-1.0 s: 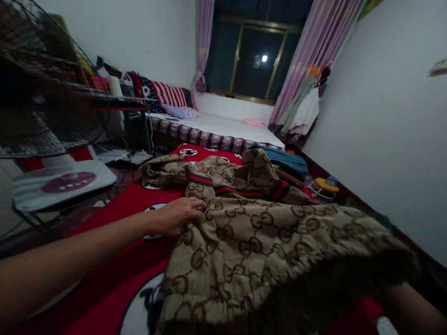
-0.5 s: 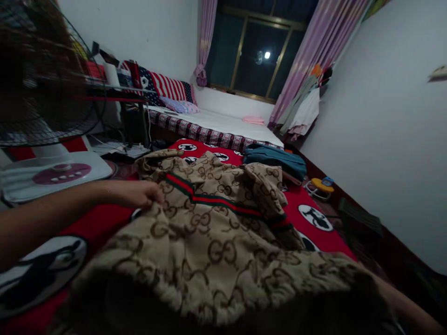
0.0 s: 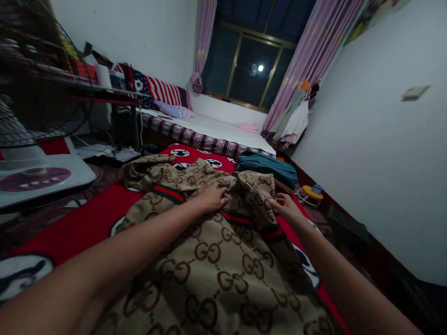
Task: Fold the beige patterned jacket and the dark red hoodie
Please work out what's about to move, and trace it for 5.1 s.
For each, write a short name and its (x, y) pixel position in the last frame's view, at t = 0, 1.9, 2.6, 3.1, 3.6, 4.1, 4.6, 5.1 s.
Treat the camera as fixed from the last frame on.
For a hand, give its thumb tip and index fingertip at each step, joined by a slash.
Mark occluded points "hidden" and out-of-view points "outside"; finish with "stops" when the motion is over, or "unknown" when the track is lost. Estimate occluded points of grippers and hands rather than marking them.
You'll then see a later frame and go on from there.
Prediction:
beige patterned jacket: (217, 238) (220, 228) (219, 206) (214, 222) (222, 222) (222, 222) (222, 223) (218, 218)
left hand: (226, 199)/(227, 191) (210, 181)/(202, 161) (202, 144)/(199, 134) (210, 209)/(213, 194) (210, 206)/(212, 194) unknown

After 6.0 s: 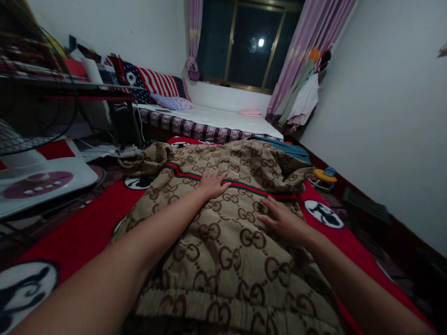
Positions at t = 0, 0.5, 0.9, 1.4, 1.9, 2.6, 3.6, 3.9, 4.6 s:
beige patterned jacket: (227, 211) (224, 207) (223, 203) (225, 204) (224, 207) (218, 213) (221, 218) (223, 212) (221, 213)
left hand: (230, 183)/(226, 172) (230, 184)/(225, 173) (229, 183)/(225, 173) (229, 183)/(225, 173) (229, 184)/(225, 173) (194, 212)/(198, 200) (180, 190)/(180, 187) (237, 188)/(234, 171) (225, 172)/(223, 164)
right hand: (258, 214)/(255, 198) (233, 280)/(219, 266) (264, 165)/(265, 155) (321, 163)/(317, 161) (298, 207)/(300, 202) (293, 240)/(298, 217) (307, 248)/(310, 252) (248, 174)/(246, 158) (233, 178)/(235, 170)

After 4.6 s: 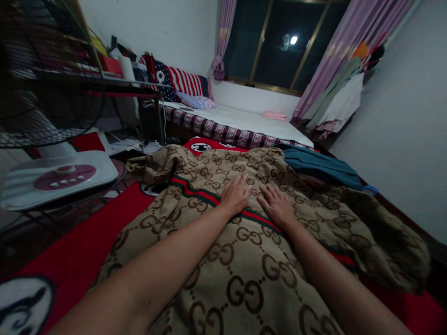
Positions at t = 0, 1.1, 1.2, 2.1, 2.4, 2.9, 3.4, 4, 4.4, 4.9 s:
beige patterned jacket: (241, 234) (242, 239) (240, 239) (250, 245) (249, 245) (245, 253) (270, 246) (268, 232) (260, 225) (259, 228)
left hand: (251, 186)/(248, 175) (172, 150)/(169, 144) unknown
right hand: (260, 193)/(261, 183) (245, 208)/(245, 200) (245, 209)/(245, 200) (247, 211)/(239, 203) (252, 206)/(253, 187) (261, 166)/(254, 159) (285, 205)/(282, 193) (275, 176)/(271, 171) (242, 158)/(243, 156) (238, 166)/(238, 160)

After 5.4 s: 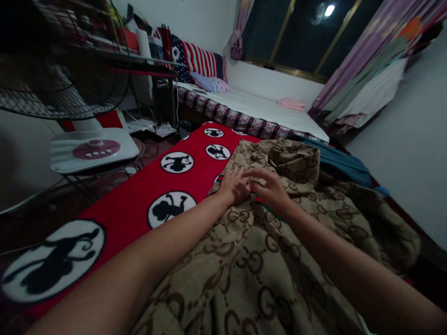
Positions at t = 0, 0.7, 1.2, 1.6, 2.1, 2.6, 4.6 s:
beige patterned jacket: (269, 223) (278, 231) (283, 218) (278, 216) (280, 217) (282, 225) (278, 223)
left hand: (250, 185)/(249, 174) (253, 187)/(250, 175) (266, 190)/(258, 175) (265, 190)/(260, 176) (257, 170)/(258, 169) (252, 174)/(258, 174) (257, 150)/(257, 136)
right hand: (250, 181)/(242, 175) (257, 306)/(245, 312) (282, 194)/(275, 193) (309, 165)/(302, 160) (327, 177)/(328, 189) (295, 205)/(295, 191) (225, 231)/(221, 235)

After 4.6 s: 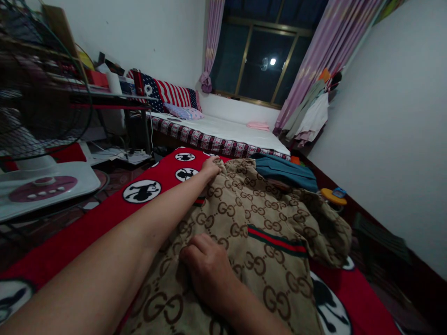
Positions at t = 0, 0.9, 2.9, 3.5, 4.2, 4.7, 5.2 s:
beige patterned jacket: (241, 237) (241, 232) (236, 245) (228, 257) (230, 252) (218, 236) (211, 233)
left hand: (221, 170)/(220, 157) (222, 176)/(226, 166) (231, 202)/(237, 192) (237, 220)/(242, 196) (216, 201)/(230, 186) (193, 186)/(203, 180) (199, 204)/(203, 190)
right hand: (183, 256)/(181, 261) (177, 266)/(174, 259) (331, 153)/(318, 158) (298, 265)/(297, 248) (294, 298)/(289, 261) (233, 220)/(237, 203) (230, 214)/(235, 202)

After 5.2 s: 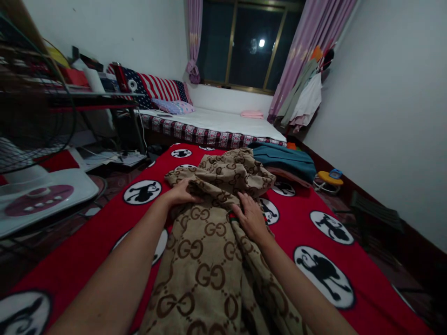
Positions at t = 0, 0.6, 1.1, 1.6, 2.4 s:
left hand: (202, 199)/(204, 185) (149, 206)/(161, 194) (218, 173)/(216, 172) (217, 185)/(218, 184) (235, 190)/(234, 183)
right hand: (233, 205)/(237, 193) (242, 201)/(238, 197) (251, 198)/(246, 195) (259, 186)/(272, 170) (256, 184)/(251, 181)

